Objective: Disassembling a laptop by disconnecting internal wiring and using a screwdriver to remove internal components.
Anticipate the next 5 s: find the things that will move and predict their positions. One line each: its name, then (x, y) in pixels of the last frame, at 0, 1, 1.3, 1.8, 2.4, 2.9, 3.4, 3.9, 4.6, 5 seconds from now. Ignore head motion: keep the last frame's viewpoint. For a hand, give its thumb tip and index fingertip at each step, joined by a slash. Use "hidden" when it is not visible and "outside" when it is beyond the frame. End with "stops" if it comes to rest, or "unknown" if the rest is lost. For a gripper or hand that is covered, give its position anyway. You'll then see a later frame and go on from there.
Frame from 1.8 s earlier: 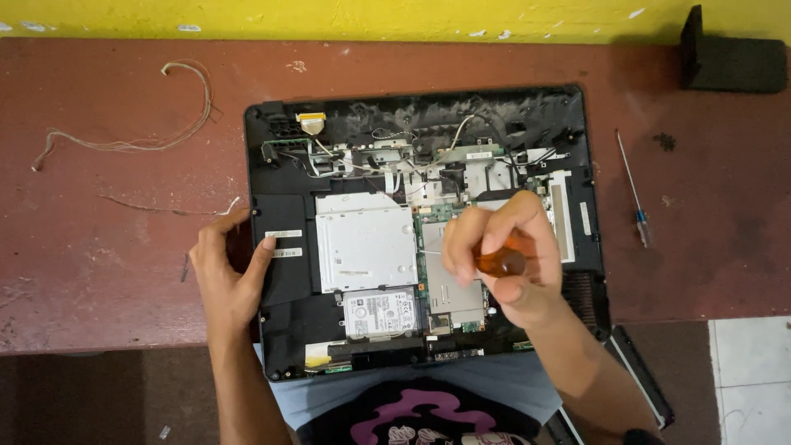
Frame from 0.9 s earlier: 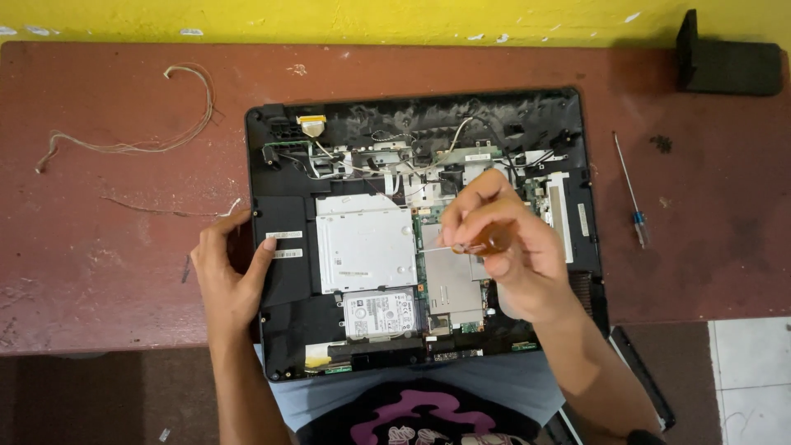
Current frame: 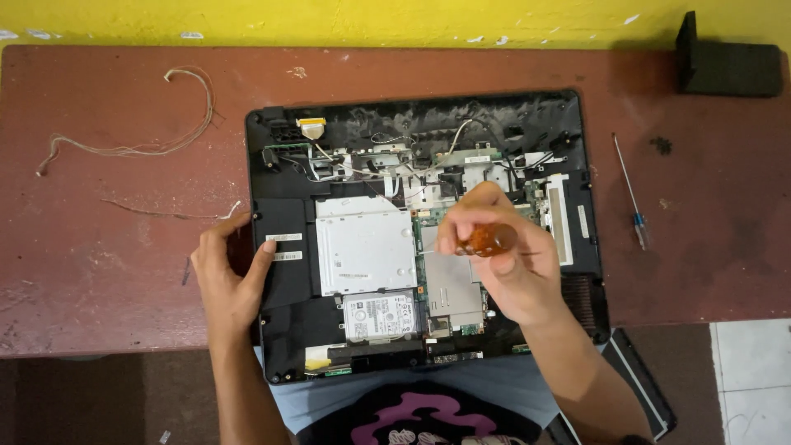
orange-handled screwdriver: (476, 244) (465, 248) (472, 249) (463, 242) (461, 252) (462, 255) (466, 247) (515, 246) (741, 329) (753, 354)
left hand: (272, 242)/(245, 219) (275, 242)/(246, 219) (274, 241)/(245, 218) (274, 242)/(245, 218) (272, 242)/(244, 219) (272, 242)/(245, 219) (272, 240)/(244, 218) (272, 244)/(243, 219) (574, 338)/(563, 307) (631, 339)/(629, 334)
right hand: (503, 257)/(457, 219) (493, 252)/(465, 220) (458, 273)/(462, 237) (473, 256)/(493, 210) (455, 274)/(474, 254) (453, 272)/(470, 246) (458, 263)/(486, 232) (504, 262)/(589, 230) outside outside

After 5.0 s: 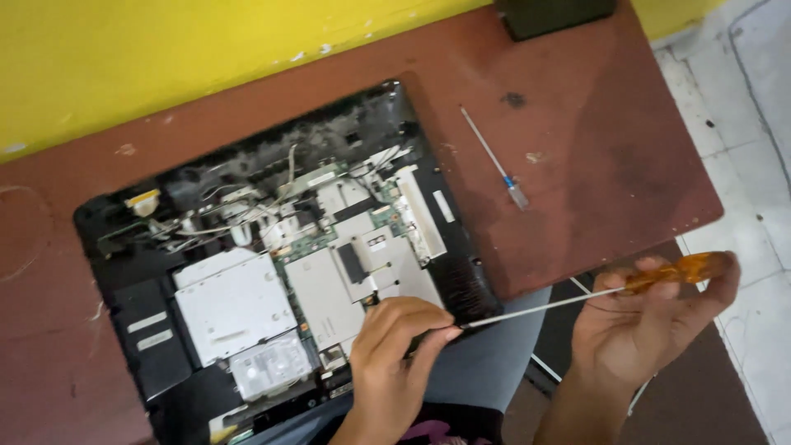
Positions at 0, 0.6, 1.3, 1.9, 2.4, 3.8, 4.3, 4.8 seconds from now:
orange-handled screwdriver: (618, 289) (614, 179) (683, 73) outside outside hidden (429, 300) (311, 277)
left hand: (456, 325)/(450, 322) (462, 330)/(481, 315) (481, 322)/(489, 318) (542, 174)/(550, 174) (559, 176)/(571, 159) (133, 361)/(101, 312) (133, 362)/(115, 307) (120, 350)/(129, 307)
right hand: (670, 282)/(729, 264) (517, 202)/(545, 181) (564, 138)/(584, 127) (642, 148)/(653, 151) (643, 148)/(654, 149) unknown

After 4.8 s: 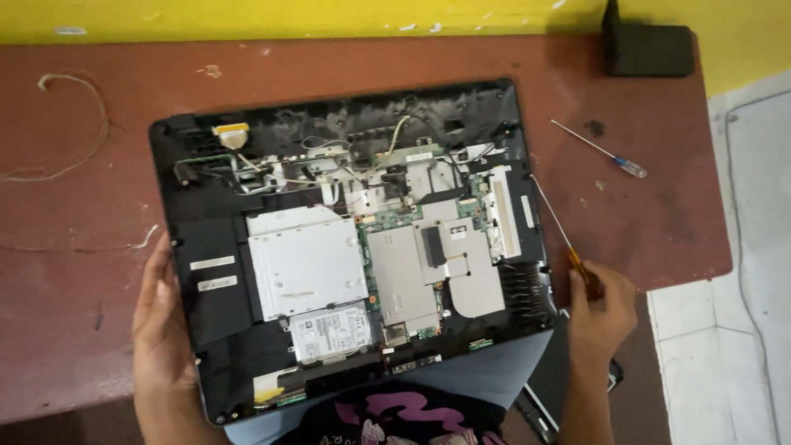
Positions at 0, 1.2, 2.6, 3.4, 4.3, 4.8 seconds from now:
screwdriver with clear and blue handle: (604, 152) hidden (374, 282) (386, 276) (388, 275) (392, 270)
left hand: (167, 284)/(167, 239) (191, 282)/(173, 230) (203, 282)/(165, 233) (202, 286)/(149, 239) (210, 279)/(152, 245) (202, 278)/(156, 238)
right hand: (577, 272)/(587, 265) (550, 245)/(570, 229) (354, 299)/(375, 299) (354, 288)/(375, 293) (358, 280)/(376, 286) (366, 274)/(381, 283)

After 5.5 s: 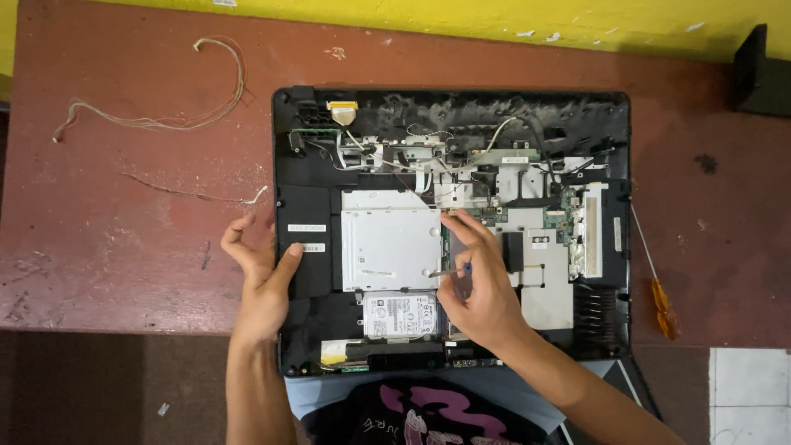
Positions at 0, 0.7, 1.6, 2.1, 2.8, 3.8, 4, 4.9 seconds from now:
screwdriver with clear and blue handle: (460, 269) (467, 268) (403, 233) (357, 258) (341, 265) (337, 263) (335, 260) (422, 226)
left hand: (291, 244)/(249, 218) (290, 244)/(254, 204) (286, 244)/(258, 193) (281, 244)/(264, 194) stops
right hand: (448, 274)/(455, 276) (451, 272)/(457, 276) (416, 245)/(425, 245) (363, 288)/(364, 298) (335, 303)/(349, 318) (335, 305)/(339, 319) (326, 300)/(341, 313) (434, 243)/(433, 236)

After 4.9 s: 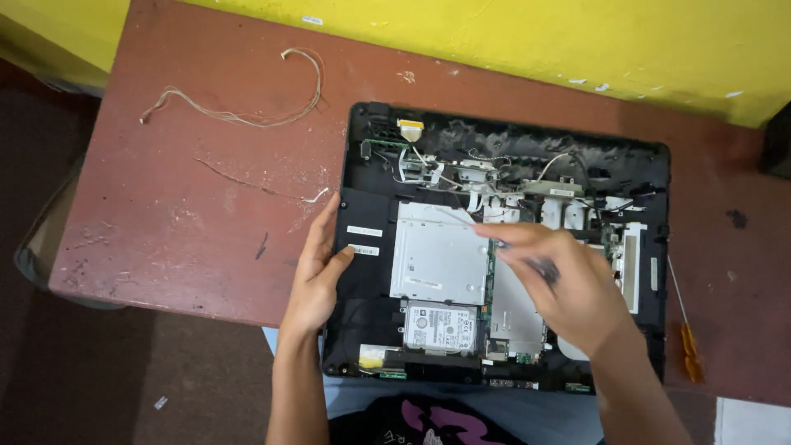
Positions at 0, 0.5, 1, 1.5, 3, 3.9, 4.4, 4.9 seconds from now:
screwdriver with clear and blue handle: (497, 241) (477, 265) (487, 262) (525, 195) (544, 316) (491, 238) (458, 236) (488, 245)
right hand: (505, 259)/(508, 251) (472, 306)/(474, 309) (489, 296)/(496, 302) (532, 196)/(547, 196) (560, 337)/(584, 336) (501, 218)/(503, 187) (459, 221)/(449, 182) (494, 232)/(491, 209)

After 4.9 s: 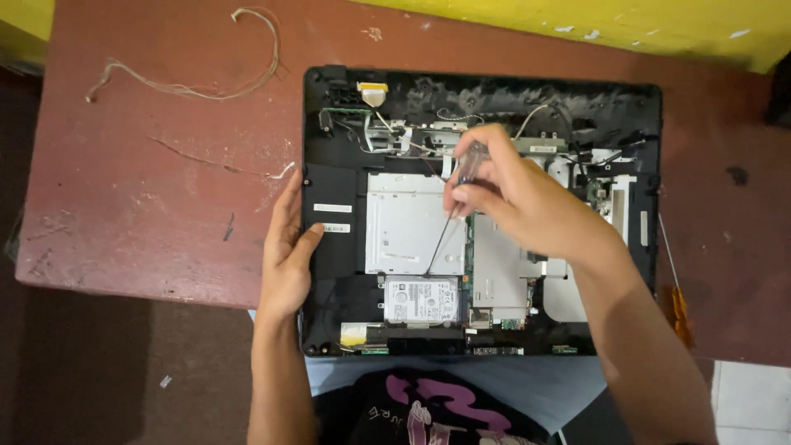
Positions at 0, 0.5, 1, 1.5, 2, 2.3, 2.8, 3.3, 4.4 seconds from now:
screwdriver with clear and blue handle: (456, 204) (438, 298) (480, 219) (431, 194) (451, 313) (478, 242) (414, 204) (400, 195) (396, 329)
right hand: (461, 189)/(458, 165) (445, 333)/(451, 342) (496, 209)/(497, 177) (431, 174)/(416, 147) (468, 349)/(466, 341) (487, 243)/(479, 220) (422, 188)/(412, 148) (403, 173)/(393, 140) (402, 353)/(425, 373)

